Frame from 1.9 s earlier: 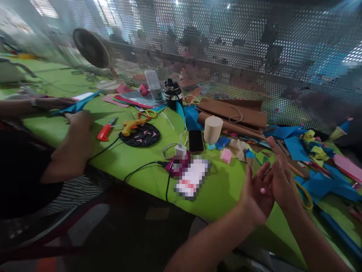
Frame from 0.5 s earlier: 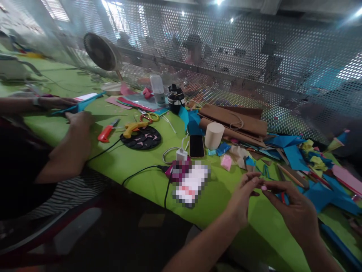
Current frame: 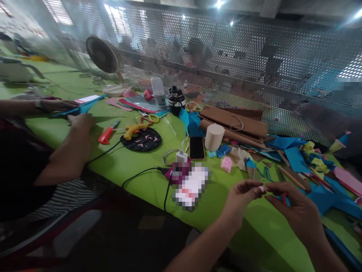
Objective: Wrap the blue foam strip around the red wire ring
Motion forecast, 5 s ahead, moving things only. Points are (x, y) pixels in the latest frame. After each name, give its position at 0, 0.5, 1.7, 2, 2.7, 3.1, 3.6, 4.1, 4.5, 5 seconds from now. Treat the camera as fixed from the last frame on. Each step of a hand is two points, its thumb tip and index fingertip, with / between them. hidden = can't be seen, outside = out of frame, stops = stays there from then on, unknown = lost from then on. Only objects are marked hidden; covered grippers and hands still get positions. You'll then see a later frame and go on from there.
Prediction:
small pink clay ball: (262, 189) hidden (307, 180) (312, 179) (312, 181) (309, 181) (307, 182) (304, 182) (303, 182) (308, 183)
paper cone with blue swirl top: (251, 167) (252, 167) (285, 177) (284, 176) (288, 190) (289, 190) (288, 190) (289, 190) (289, 190) (291, 192)
left hand: (265, 189)/(260, 186) (256, 178)/(254, 178) (287, 195)/(276, 179) (279, 180)/(274, 181) (285, 198)/(275, 186) (286, 199)/(276, 187) (286, 198)/(276, 187) (287, 198)/(276, 186) (287, 198)/(275, 186) (289, 201)/(278, 189)

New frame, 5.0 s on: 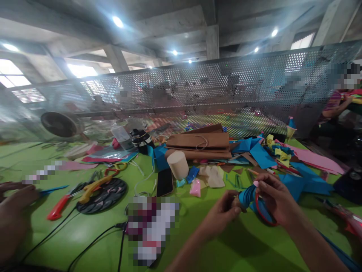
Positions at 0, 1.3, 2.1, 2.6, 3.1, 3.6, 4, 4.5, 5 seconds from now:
small pink clay ball: (256, 183) (258, 188) (254, 182) (255, 183) (255, 183) (252, 181) (253, 182) (256, 185) (250, 189)
left hand: (243, 210)/(241, 198) (243, 217)/(245, 205) (240, 207)/(237, 193) (241, 206)/(237, 193) (242, 208)/(239, 195) (240, 207)/(240, 198) (242, 210)/(242, 199) (243, 208)/(240, 197) (244, 209)/(244, 200)
right hand: (257, 182)/(258, 181) (257, 189)/(257, 187) (254, 183)/(252, 182) (252, 184)/(252, 182) (254, 185)/(252, 181) (258, 184)/(255, 176) (256, 184)/(256, 182) (255, 185)/(253, 179) (247, 190)/(246, 187)

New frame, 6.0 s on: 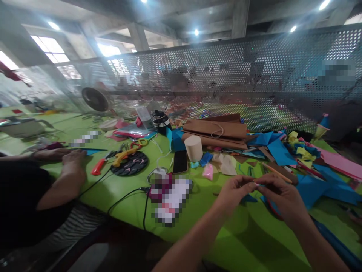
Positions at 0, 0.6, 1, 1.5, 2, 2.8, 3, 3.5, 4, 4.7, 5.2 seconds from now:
small pink clay ball: (257, 184) (250, 184) (251, 190) (264, 183) (258, 182) (253, 181) (243, 173) (212, 165) hidden hidden hidden
left hand: (259, 183)/(257, 182) (255, 185)/(249, 183) (254, 192)/(250, 191) (246, 181)/(244, 177) (248, 181)/(245, 179) (206, 175)/(210, 184) (202, 171)/(208, 180) (210, 186)/(213, 178) (211, 187)/(211, 173) (211, 187)/(211, 173) (204, 178)/(211, 179)
right hand: (257, 186)/(255, 183) (253, 186)/(252, 184) (255, 192)/(254, 192) (266, 182)/(265, 179) (261, 184)/(262, 180) (252, 177)/(253, 176) (241, 170)/(244, 171) (210, 165)/(215, 162) (208, 164)/(211, 163) (209, 167)/(211, 165) (214, 160)/(214, 157)

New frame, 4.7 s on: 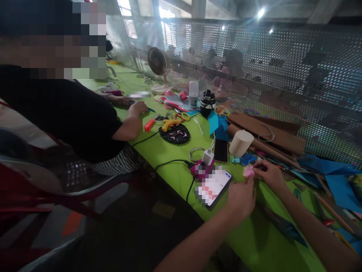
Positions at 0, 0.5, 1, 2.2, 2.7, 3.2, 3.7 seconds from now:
small pink clay ball: hidden hidden hidden (273, 170) (275, 168) (280, 173) (285, 179)
small bag of pink clay: (249, 172) (251, 172) (251, 170) (266, 174) (265, 173) (254, 172) (249, 173)
left hand: (253, 191)/(253, 176) (250, 179)/(256, 183) (252, 178)/(246, 169) (265, 180)/(262, 171) (263, 180)/(260, 170) (252, 176)/(249, 168) (281, 177)/(281, 183)
right hand: (253, 169)/(253, 168) (262, 165)/(260, 161) unknown

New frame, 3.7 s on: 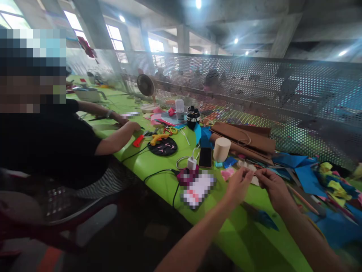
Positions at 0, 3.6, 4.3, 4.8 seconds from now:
left hand: (251, 172)/(252, 177) (247, 174)/(267, 176) (244, 175)/(268, 175) (251, 177)/(274, 185)
right hand: (255, 172)/(257, 177) (248, 186)/(245, 166) (245, 178)/(244, 158) (256, 172)/(257, 153)

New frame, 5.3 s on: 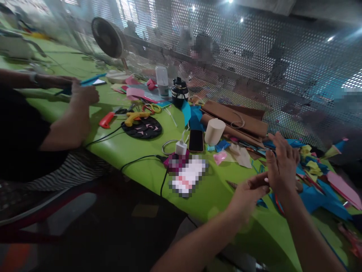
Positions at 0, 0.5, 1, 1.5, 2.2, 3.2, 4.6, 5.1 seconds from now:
small pink clay ball: (266, 180) (260, 176) (271, 184) (289, 186) (300, 186) (296, 187) (294, 189) (291, 186)
paper cone with blue swirl top: (258, 201) (258, 201) (258, 201) (251, 197) (277, 191) stops
left hand: (278, 188)/(272, 175) (266, 176)/(260, 167) (278, 186)/(271, 173) (241, 199)/(248, 189) (288, 204)/(276, 189) (288, 207)/(274, 193) stops
right hand: (268, 151)/(269, 134) (267, 181)/(262, 172) (273, 184)/(270, 182) (290, 186)/(287, 183) (304, 189)/(296, 184) (300, 189)/(291, 185) (295, 190)/(293, 191) (299, 189)/(290, 185)

